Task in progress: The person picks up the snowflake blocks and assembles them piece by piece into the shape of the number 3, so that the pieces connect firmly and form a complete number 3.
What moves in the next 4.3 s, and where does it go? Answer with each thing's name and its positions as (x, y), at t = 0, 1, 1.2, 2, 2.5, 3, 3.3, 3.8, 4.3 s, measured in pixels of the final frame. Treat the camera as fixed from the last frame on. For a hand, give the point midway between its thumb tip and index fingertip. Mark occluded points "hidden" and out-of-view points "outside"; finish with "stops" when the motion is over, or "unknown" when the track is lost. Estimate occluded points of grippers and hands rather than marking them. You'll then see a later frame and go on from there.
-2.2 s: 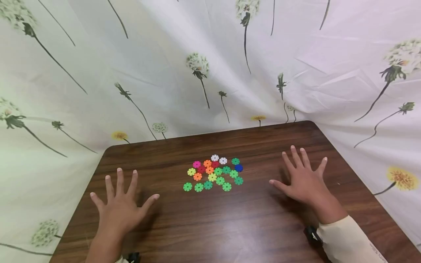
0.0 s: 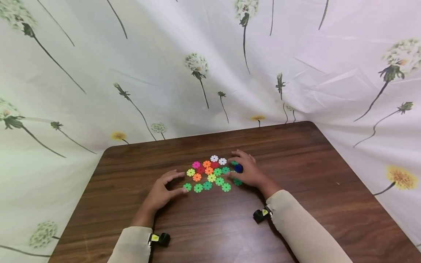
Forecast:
light green snowflake block: (187, 187) (187, 187) (187, 187) (187, 187) (186, 188) (185, 180) (187, 178) (192, 177) (198, 176)
dark green snowflake block: (226, 170) (226, 170) (226, 170) (227, 170) (226, 170) (226, 168) (224, 169) (218, 172) (216, 172)
left hand: (177, 182) (179, 186) (179, 188) (178, 188) (176, 185) (173, 178) (175, 176) (181, 176) (188, 174)
right hand: (219, 168) (216, 171) (217, 171) (219, 171) (219, 170) (217, 168) (215, 169) (209, 172) (206, 173)

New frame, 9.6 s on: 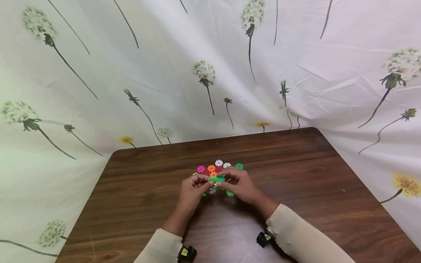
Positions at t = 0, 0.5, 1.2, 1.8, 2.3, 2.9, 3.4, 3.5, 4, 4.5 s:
dark green snowflake block: (220, 179) (212, 178) (210, 178) (211, 179) (211, 179) (212, 179) stops
light green snowflake block: (224, 186) (224, 186) (224, 186) (224, 186) (224, 186) (224, 186) (225, 185) (224, 182) (223, 176) (219, 174)
left hand: (203, 180) (197, 179) (194, 180) (195, 180) stops
right hand: (208, 180) (219, 173) (224, 175) (220, 181) (215, 185) (214, 186) (214, 184) (213, 183) (214, 175) (210, 172)

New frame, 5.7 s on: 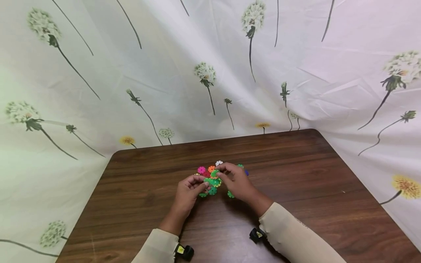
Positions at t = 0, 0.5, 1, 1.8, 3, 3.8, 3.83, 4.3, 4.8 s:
light green snowflake block: (208, 180) (209, 181) (211, 180) (214, 179) stops
dark green snowflake block: (215, 182) (215, 182) (218, 180) (222, 177) stops
light green snowflake block: (215, 174) (213, 177) (208, 182) (206, 181) (206, 182) (206, 177) (206, 177) (207, 177) (210, 178)
right hand: (207, 172) (205, 174) (202, 181) (205, 179) (209, 180) stops

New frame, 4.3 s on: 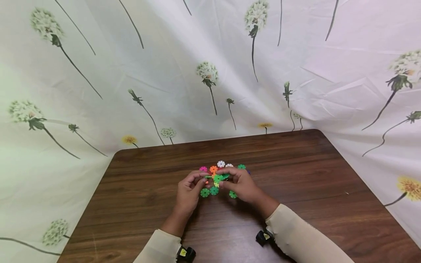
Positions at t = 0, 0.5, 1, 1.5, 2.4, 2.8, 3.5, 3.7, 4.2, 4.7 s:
right hand: (210, 179) (210, 178) (210, 179) (208, 180) (207, 180) (207, 179) (208, 181) (213, 181) (220, 182) (222, 189)

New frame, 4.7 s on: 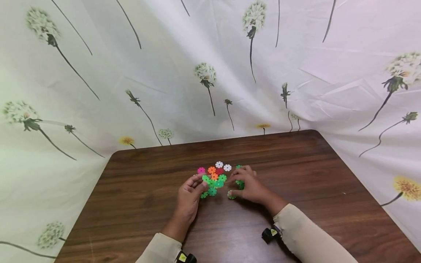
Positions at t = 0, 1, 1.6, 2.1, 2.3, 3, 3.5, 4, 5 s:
dark green snowflake block: (219, 184) (218, 184) (218, 186) (217, 190) (218, 190) (217, 190) (218, 191) (216, 193) hidden
light green snowflake block: (232, 195) (233, 190) (226, 177) (222, 171) (221, 170) (218, 173) (218, 174) (216, 175) (215, 179)
right hand: (220, 190) (224, 191) (219, 177) (214, 169) (211, 168) (209, 171) (208, 172) (207, 174) (205, 178)

